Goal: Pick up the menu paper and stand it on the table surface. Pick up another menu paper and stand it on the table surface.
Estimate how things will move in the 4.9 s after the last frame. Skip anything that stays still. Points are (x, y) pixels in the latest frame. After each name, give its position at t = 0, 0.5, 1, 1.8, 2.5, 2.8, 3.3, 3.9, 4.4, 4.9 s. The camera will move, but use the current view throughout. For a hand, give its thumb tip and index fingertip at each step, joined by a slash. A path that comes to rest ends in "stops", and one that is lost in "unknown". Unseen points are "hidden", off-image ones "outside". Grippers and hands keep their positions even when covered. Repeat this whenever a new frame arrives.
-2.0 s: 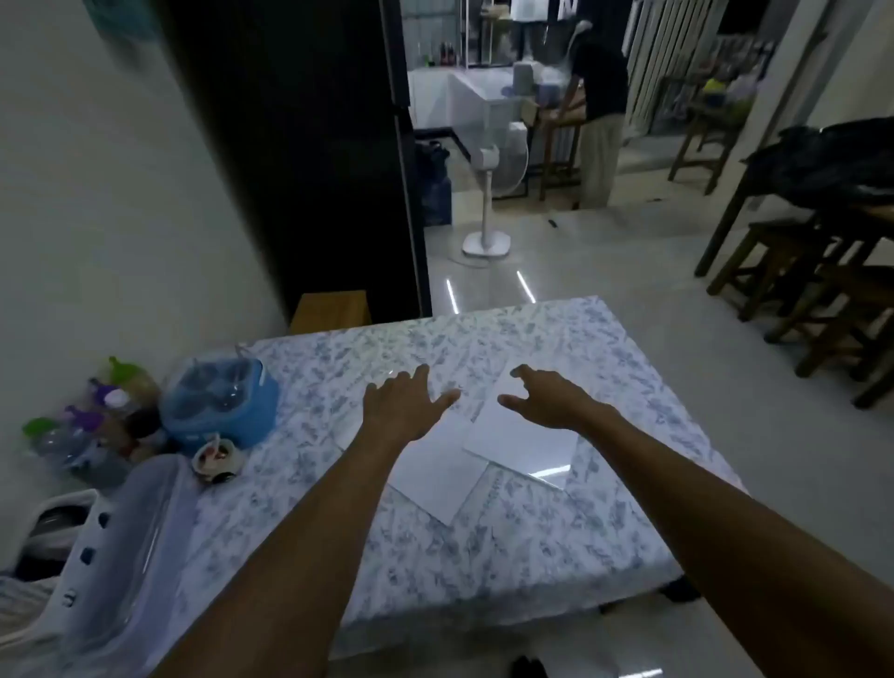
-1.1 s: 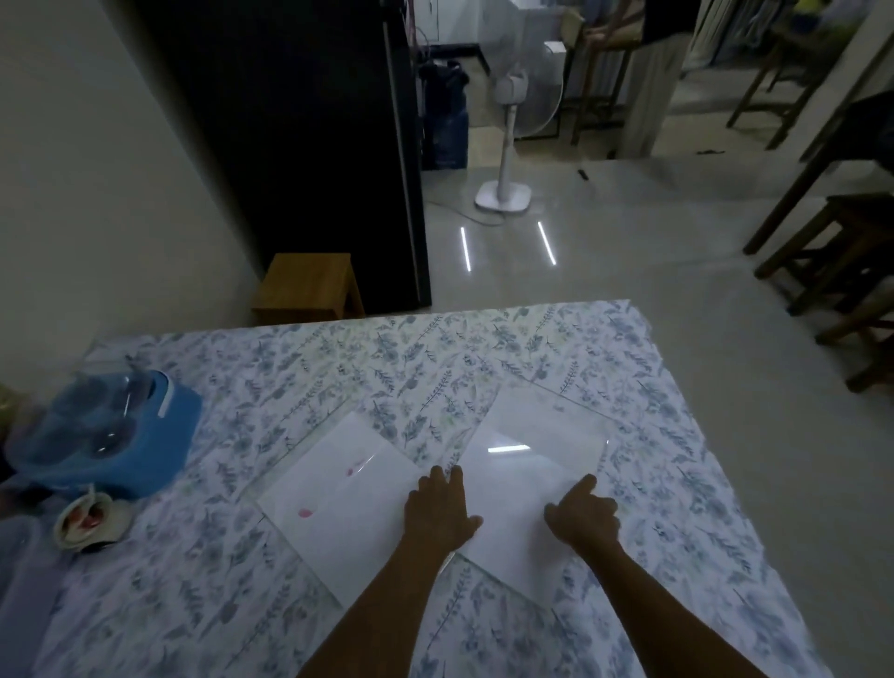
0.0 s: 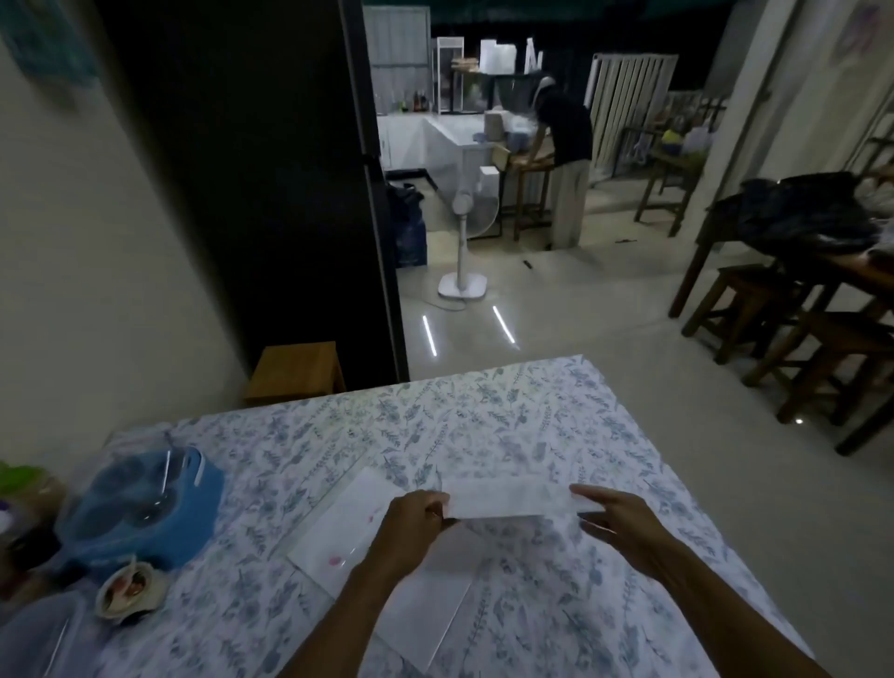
Thai food menu in clear stand: (511, 498) (492, 426) (487, 414) stops
Chinese food menu in clear stand: (380, 562) (380, 562) (380, 562) (380, 562) (380, 562) (379, 565) (358, 535) (358, 486) (337, 461) (337, 449)
left hand: (451, 520)/(454, 509) (440, 413)/(435, 427) (440, 401)/(436, 399) (433, 405)/(424, 400) (363, 595)/(349, 593) (373, 646)/(354, 644) (305, 579)/(291, 580) (315, 506)/(283, 501) (278, 423)/(268, 435) (275, 398)/(266, 393)
right hand: (584, 503)/(571, 495) (539, 401)/(541, 405) (533, 380)/(534, 380) (530, 403)/(546, 417) (437, 563)/(454, 521) (431, 584)/(453, 543) (439, 542)/(419, 537) (405, 465)/(410, 457) (374, 391)/(383, 395) (363, 370)/(374, 378)

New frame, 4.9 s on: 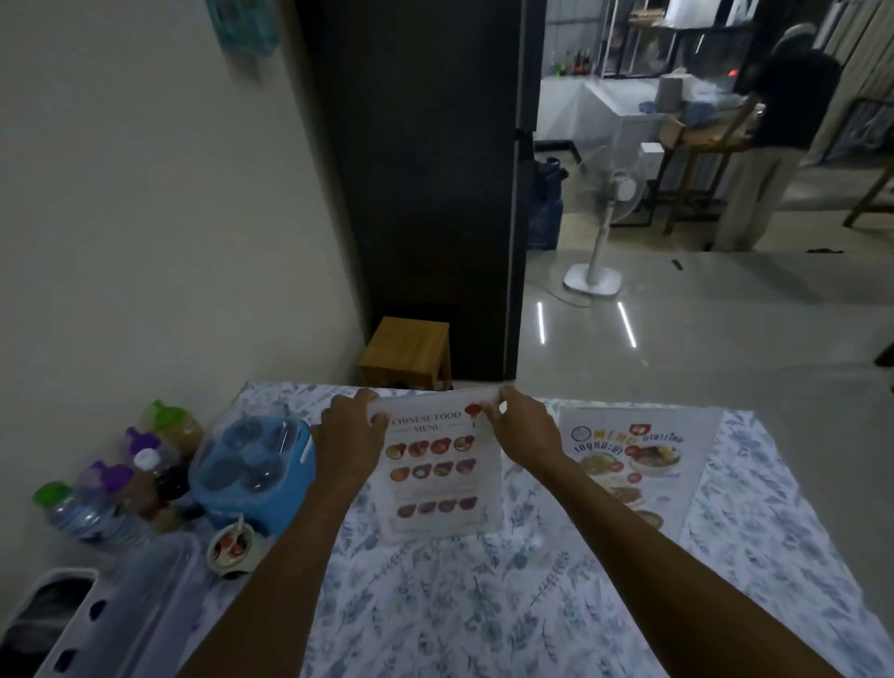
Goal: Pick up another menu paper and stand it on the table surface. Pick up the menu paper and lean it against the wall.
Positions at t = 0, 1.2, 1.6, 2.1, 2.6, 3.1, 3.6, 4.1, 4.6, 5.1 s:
Thai food menu in clear stand: (631, 472) (619, 480) (642, 446) (736, 375) (739, 364) (732, 364) stops
left hand: (383, 411)/(376, 401) (578, 458)/(555, 431) (605, 423)/(586, 403) (704, 354)/(680, 342) (713, 346)/(690, 333) (709, 351)/(688, 332) (706, 353)/(684, 340) (691, 376)/(662, 354) (610, 433)/(579, 406) (403, 465)/(387, 471)
right hand: (480, 399)/(491, 408) (682, 470)/(714, 455) (711, 431)/(721, 427) (810, 361)/(822, 359) (802, 350)/(813, 347) (795, 354)/(798, 352) (783, 371)/(790, 366) (790, 400)/(807, 389) (653, 451)/(664, 435) (494, 467)/(516, 436)

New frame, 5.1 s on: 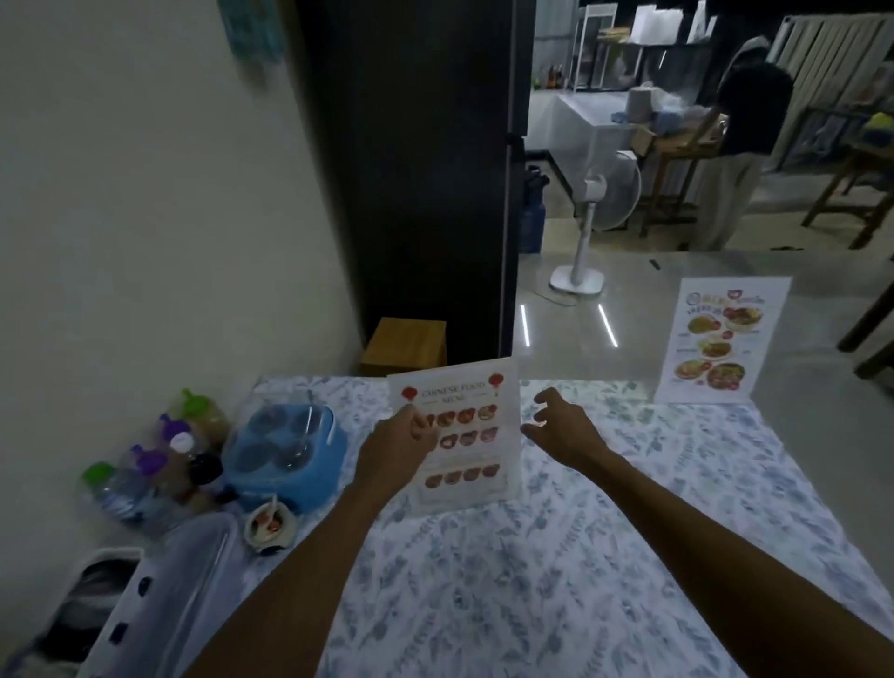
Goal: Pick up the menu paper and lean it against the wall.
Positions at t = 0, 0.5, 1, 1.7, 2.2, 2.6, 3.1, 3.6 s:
Chinese food menu in clear stand: (458, 438) (459, 437) (429, 387) (298, 335) (279, 347) stops
left hand: (439, 427)/(424, 434) (422, 415)/(393, 416) (390, 366)/(369, 371) (255, 309)/(238, 312) (232, 325)/(219, 324) (228, 325)/(213, 322) (228, 336)/(212, 319) (228, 339)/(218, 327)
right hand: (521, 426)/(537, 400) (510, 413)/(516, 406) (477, 366)/(478, 367) (334, 321)/(334, 323) (310, 328)/(313, 329) (310, 329)/(312, 328) (307, 329)/(312, 328) (308, 337)/(315, 337)

